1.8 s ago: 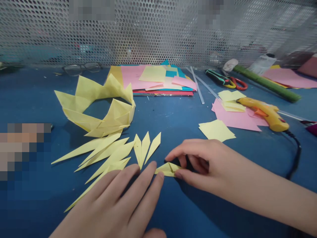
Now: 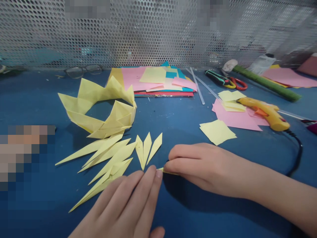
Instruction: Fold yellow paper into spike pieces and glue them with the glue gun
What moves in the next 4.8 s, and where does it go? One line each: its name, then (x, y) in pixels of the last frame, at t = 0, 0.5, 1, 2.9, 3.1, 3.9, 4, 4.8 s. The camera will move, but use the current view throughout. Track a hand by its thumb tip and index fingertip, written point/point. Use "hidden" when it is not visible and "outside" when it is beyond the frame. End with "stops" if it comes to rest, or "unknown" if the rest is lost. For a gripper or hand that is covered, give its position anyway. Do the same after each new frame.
small folded yellow paper spike: (167, 172) (173, 171) (171, 171) (172, 159) stops
yellow hot glue gun: (266, 112) (266, 112) (266, 112) (275, 102) (295, 96) (315, 126) (291, 141) (231, 172)
left hand: (158, 216)/(161, 178) (162, 217)/(164, 182) (176, 226)/(168, 179) (155, 214)/(169, 176) (156, 215)/(169, 176) (157, 224)/(166, 178) (157, 222)/(165, 177) (157, 211)/(163, 172)
right hand: (175, 167)/(167, 175) (177, 164)/(171, 170) (179, 169)/(174, 175) (271, 104)/(277, 102) (284, 101)/(294, 97) (281, 143)/(298, 142) (266, 157)/(278, 157) (233, 182)/(246, 209)

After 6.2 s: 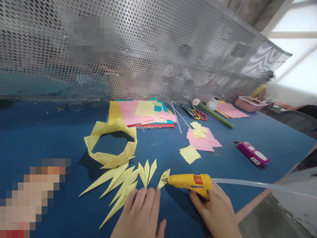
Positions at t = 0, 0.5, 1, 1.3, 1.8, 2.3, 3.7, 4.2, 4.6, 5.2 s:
yellow hot glue gun: (193, 182) (193, 187) (195, 186) (193, 188) (193, 190) (196, 188) (210, 126) (204, 131) (208, 135) (208, 135)
left hand: (161, 212)/(160, 191) (161, 213)/(160, 193) (162, 213)/(160, 193) (162, 214)/(160, 194) (162, 215)/(160, 193) (162, 214)/(160, 194) (165, 214)/(165, 193) (167, 214)/(165, 190) (166, 215)/(166, 191) (169, 215)/(165, 190)
right hand: (195, 187)/(195, 189) (194, 190)/(196, 194) (195, 189)/(194, 191) (194, 191)/(194, 195) (194, 194)/(196, 201) (196, 194)/(196, 194) (207, 131)/(209, 129) (203, 130)/(204, 124) (167, 189)/(172, 186) (165, 179)/(167, 176)

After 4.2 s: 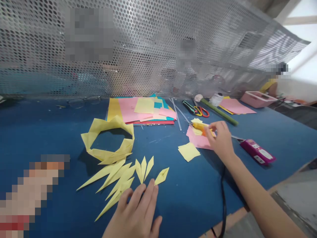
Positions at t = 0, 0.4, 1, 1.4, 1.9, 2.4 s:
left hand: (160, 211)/(160, 187) (159, 212)/(160, 188) (161, 212)/(159, 187) (161, 215)/(160, 191) (161, 226)/(165, 196) (160, 235)/(166, 200)
right hand: (202, 128)/(204, 121) (161, 186)/(167, 184) (160, 177)/(162, 174) (162, 176)/(160, 181) (161, 182)/(161, 188) (174, 170)/(163, 178)

